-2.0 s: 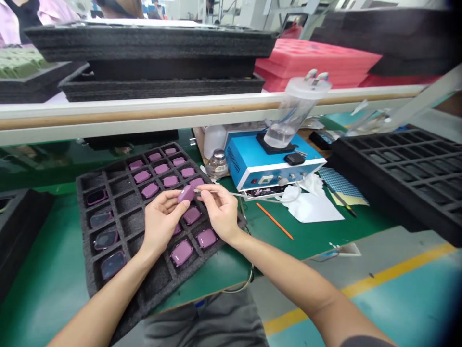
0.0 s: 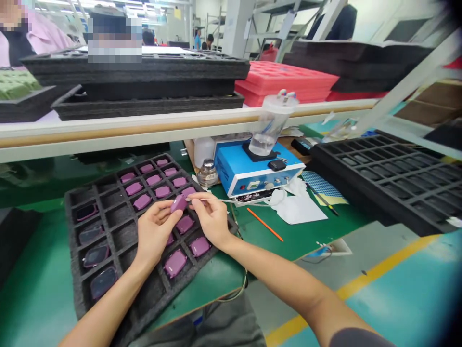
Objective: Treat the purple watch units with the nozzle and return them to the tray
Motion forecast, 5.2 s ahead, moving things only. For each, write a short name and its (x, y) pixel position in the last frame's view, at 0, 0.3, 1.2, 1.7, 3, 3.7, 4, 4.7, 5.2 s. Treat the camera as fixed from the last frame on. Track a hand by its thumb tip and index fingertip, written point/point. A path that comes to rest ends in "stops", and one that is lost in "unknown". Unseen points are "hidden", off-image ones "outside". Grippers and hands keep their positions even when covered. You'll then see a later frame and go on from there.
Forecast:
purple watch unit: (179, 203) (179, 203) (179, 199) (161, 294) (153, 296) stops
purple watch unit: (104, 281) (104, 281) (104, 281) (104, 281) (173, 202) (182, 204) stops
metal nozzle on a thin hose: (189, 201) (190, 201) (191, 203) (193, 217) (192, 208) (192, 205) stops
left hand: (186, 210)/(176, 203) (187, 210)/(177, 203) (181, 207)/(174, 201) (152, 312)/(157, 294) (178, 207)/(173, 195) (186, 209)/(177, 205) stops
right hand: (193, 200)/(188, 198) (193, 199)/(189, 198) (198, 204)/(194, 201) (196, 213)/(194, 212) (198, 205)/(195, 204) stops

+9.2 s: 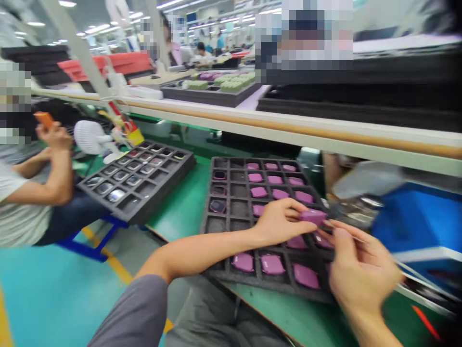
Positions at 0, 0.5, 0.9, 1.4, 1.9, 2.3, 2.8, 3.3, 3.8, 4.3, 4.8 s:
purple watch unit: (313, 217) (315, 225) (319, 224) (324, 206) (323, 207) (282, 176) (244, 208) (244, 200) stops
purple watch unit: (217, 205) (217, 205) (217, 205) (217, 205) (217, 205) (219, 203) (221, 201) (223, 198) (324, 204) (324, 214) (326, 214)
metal nozzle on a thin hose: (326, 227) (332, 224) (337, 220) (343, 216) (342, 216) (337, 224) (329, 231) (329, 231) (352, 218) (342, 218) (342, 218)
left hand: (322, 231)/(308, 217) (321, 244)/(308, 222) (324, 234)/(309, 221) (326, 216)/(316, 203) (324, 217)/(316, 204) (283, 187)/(280, 177) (247, 214)/(247, 202) (224, 204)/(224, 200) (337, 211)/(324, 197) (331, 224)/(327, 209) (331, 225)/(328, 210)

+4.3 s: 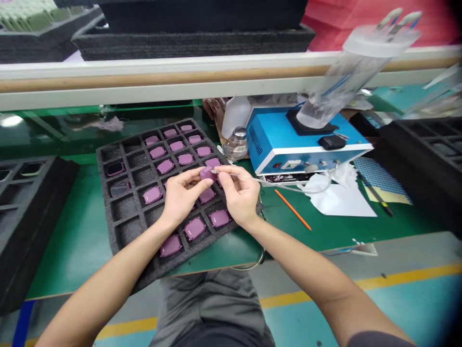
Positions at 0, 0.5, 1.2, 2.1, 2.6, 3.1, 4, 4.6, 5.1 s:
purple watch unit: (208, 174) (208, 174) (208, 173) (210, 171) (210, 171) (210, 172) (211, 172) (209, 173) (161, 228)
left hand: (214, 181)/(210, 168) (214, 182)/(211, 169) (214, 179)/(208, 167) (214, 178)/(209, 166) (214, 179)/(210, 166) (214, 179)/(209, 166) (214, 179)/(209, 166) (215, 179)/(211, 167) (161, 224)/(172, 217)

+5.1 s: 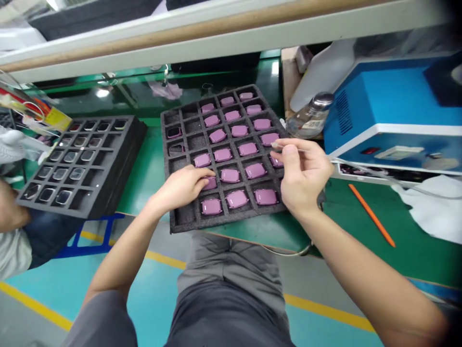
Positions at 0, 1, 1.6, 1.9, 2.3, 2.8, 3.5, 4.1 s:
purple watch unit: (209, 182) hidden (201, 175) stops
purple watch unit: (176, 149) (265, 135) (264, 133) (263, 133) (263, 134) (263, 126) (262, 131) (264, 133)
metal nozzle on a thin hose: (275, 147) (281, 139) (276, 139) (275, 139) (274, 140) (278, 131) (277, 134) (275, 139)
left hand: (205, 182)/(215, 179) (268, 140)/(260, 121) (267, 142)/(255, 131) (267, 144)/(256, 131) (266, 145)/(256, 132) (270, 138)/(254, 124) (268, 143)/(255, 128) (268, 147)/(256, 133)
right hand: (290, 145)/(280, 146) (298, 136)/(288, 136) (289, 140)/(280, 138) (289, 141)/(281, 138) (289, 140)/(281, 137) (287, 130)/(278, 129) (287, 134)/(279, 132) (285, 138)/(277, 137)

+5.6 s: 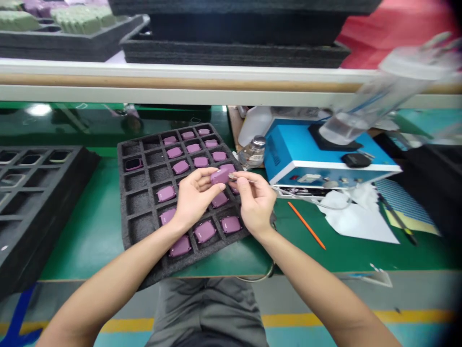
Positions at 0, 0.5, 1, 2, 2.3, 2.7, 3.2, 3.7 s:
purple watch unit: (222, 174) (228, 170) (160, 168) (162, 175) stops
purple watch unit: (133, 164) (133, 164) (153, 166) (214, 173) (226, 170) (229, 172) stops
left hand: (229, 187)/(219, 172) (228, 183)/(219, 168) (164, 172)/(165, 162) (215, 172)/(211, 162) (227, 177)/(218, 166) (233, 182)/(221, 170) stops

